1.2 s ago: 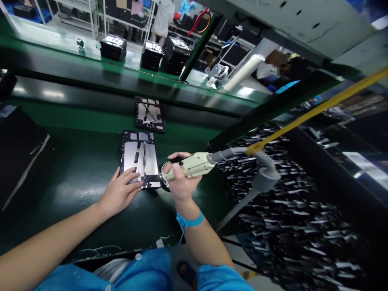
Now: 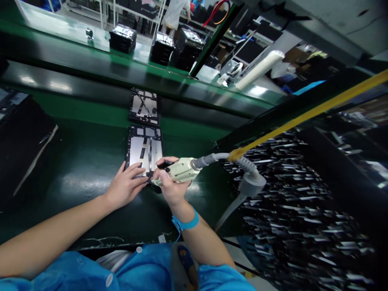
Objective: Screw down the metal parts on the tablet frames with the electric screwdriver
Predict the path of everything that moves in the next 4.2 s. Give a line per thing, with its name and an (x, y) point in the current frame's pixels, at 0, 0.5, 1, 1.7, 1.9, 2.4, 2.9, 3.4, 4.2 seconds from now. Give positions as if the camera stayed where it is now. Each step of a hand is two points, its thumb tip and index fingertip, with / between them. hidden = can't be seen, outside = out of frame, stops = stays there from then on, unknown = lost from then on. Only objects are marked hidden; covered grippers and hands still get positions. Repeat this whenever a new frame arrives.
pale green electric screwdriver: (181, 171) hidden (222, 158) (216, 152) (215, 152) (215, 152) (200, 169) (185, 172) hidden
black tablet frame with silver plate: (145, 152) (145, 153) (152, 155) (157, 156) (157, 156) (157, 155) (150, 154) (149, 153) (153, 149)
right hand: (159, 170)/(165, 161) (155, 171)/(159, 164) (190, 153)/(194, 150) (183, 149)/(188, 146) (182, 149)/(186, 146) (182, 148)/(187, 145) (166, 165)/(172, 157) (152, 170)/(156, 161) (147, 173)/(151, 163)

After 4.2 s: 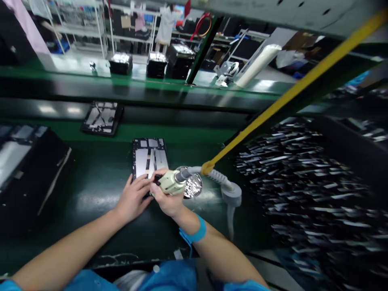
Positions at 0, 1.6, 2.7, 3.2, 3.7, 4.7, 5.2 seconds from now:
black tablet frame with silver plate: (150, 162) (102, 109) (37, 127) stops
black tablet frame with silver plate: (102, 118) (102, 118) (134, 234) (138, 237) (136, 225) (139, 238) (142, 213)
left hand: (149, 195)/(156, 186) (80, 111)/(81, 112) (125, 214)/(125, 199) (127, 227)/(124, 208) (123, 227)/(125, 211) (126, 222)/(126, 207) (126, 221)/(125, 205)
right hand: (151, 184)/(154, 174) (174, 170)/(173, 165) unknown

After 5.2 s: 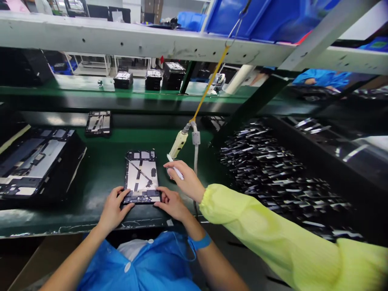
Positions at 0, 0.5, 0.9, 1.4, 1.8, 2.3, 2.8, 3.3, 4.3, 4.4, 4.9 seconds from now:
pale green electric screwdriver: (178, 144) (178, 144) (178, 144) (178, 144) (178, 144) (178, 144) (178, 144) (176, 132) (167, 133) (167, 133) (150, 137)
black tablet frame with silver plate: (142, 176) (144, 174) (144, 173) (145, 173) (145, 172) (145, 172) (145, 168) (146, 159) (146, 156) stops
left hand: (131, 201)/(130, 190) (146, 191)/(144, 185) (151, 183)/(151, 182) (145, 191)/(148, 191) (142, 200)/(147, 197) (142, 199)/(147, 198) (143, 192)/(147, 190) (146, 181)/(148, 180) (146, 179)/(149, 177) stops
right hand: (155, 203)/(155, 191) (162, 186)/(160, 182) (161, 194)/(160, 188) (161, 194)/(160, 189) (161, 194)/(160, 188) (161, 193)/(160, 188) (174, 164)/(181, 157) (172, 145)/(176, 141) (173, 149)/(178, 146) (173, 148)/(178, 146) (160, 157)/(164, 152)

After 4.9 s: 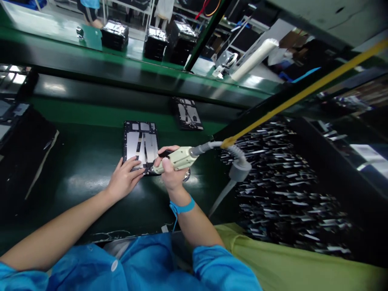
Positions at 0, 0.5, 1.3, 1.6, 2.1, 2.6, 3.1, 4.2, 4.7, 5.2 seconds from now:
pale green electric screwdriver: (181, 158) (170, 161) (202, 151) (200, 149) (202, 149) (160, 160) (156, 161) (255, 166) hidden hidden
black tablet frame with silver plate: (141, 147) (140, 147) (146, 147) (147, 147) (144, 148) (137, 146) (137, 145) (133, 84) (116, 105) (116, 105)
black tablet frame with silver plate: (188, 113) (188, 113) (188, 113) (188, 113) (188, 113) (188, 113) (188, 113) (188, 113) (158, 103) (155, 149)
left hand: (141, 174)/(145, 171) (141, 175)/(146, 171) (141, 174)/(145, 171) (140, 174)/(145, 171) (140, 174)/(145, 171) (142, 178)/(146, 168) (141, 177)/(145, 167) (124, 119)/(124, 116) (146, 109)/(140, 109) (122, 144)/(122, 142)
right hand: (163, 157)/(169, 151) (153, 161)/(158, 154) (181, 147)/(185, 145) (178, 147)/(182, 145) (183, 146)/(187, 144) (152, 160)/(156, 153) (145, 161)/(149, 154) (176, 153)/(178, 150) unknown

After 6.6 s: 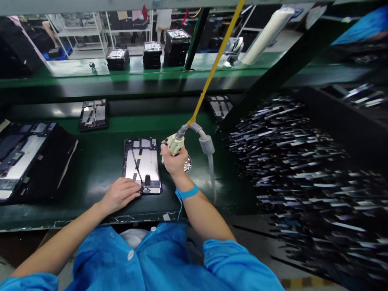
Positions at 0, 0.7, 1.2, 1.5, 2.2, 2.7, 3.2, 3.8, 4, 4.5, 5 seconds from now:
pale green electric screwdriver: (175, 143) (176, 143) (187, 140) (186, 140) (185, 141) (169, 152) (166, 154) (163, 156) (181, 147) (188, 138) (184, 138)
black tablet frame with silver plate: (142, 166) (143, 164) (141, 146) stops
left hand: (137, 193)/(143, 188) (138, 190)/(144, 188) (146, 173)/(149, 171) stops
right hand: (162, 145)/(166, 142) (162, 145)/(166, 141) (172, 140)/(177, 136) (172, 140)/(177, 137) (172, 140)/(177, 137) (154, 154)/(158, 147) (150, 156)/(155, 149) (148, 159)/(152, 152) (164, 147)/(168, 142) (174, 137)/(178, 135) (171, 137)/(175, 136)

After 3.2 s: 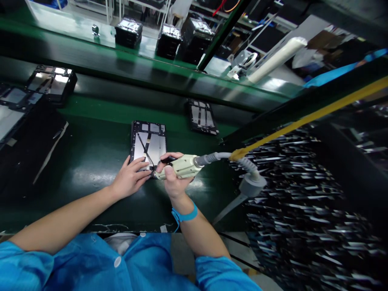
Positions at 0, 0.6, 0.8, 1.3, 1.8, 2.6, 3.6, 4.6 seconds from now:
pale green electric screwdriver: (185, 167) (179, 167) (204, 162) (206, 149) (202, 149) (202, 148) (178, 165) (170, 166)
right hand: (164, 165)/(170, 156) (160, 166)/(165, 158) (183, 157)/(187, 151) (190, 145)/(194, 143) (187, 144)/(191, 143) (186, 144)/(191, 143) (159, 164)/(164, 155) (149, 166)/(152, 158)

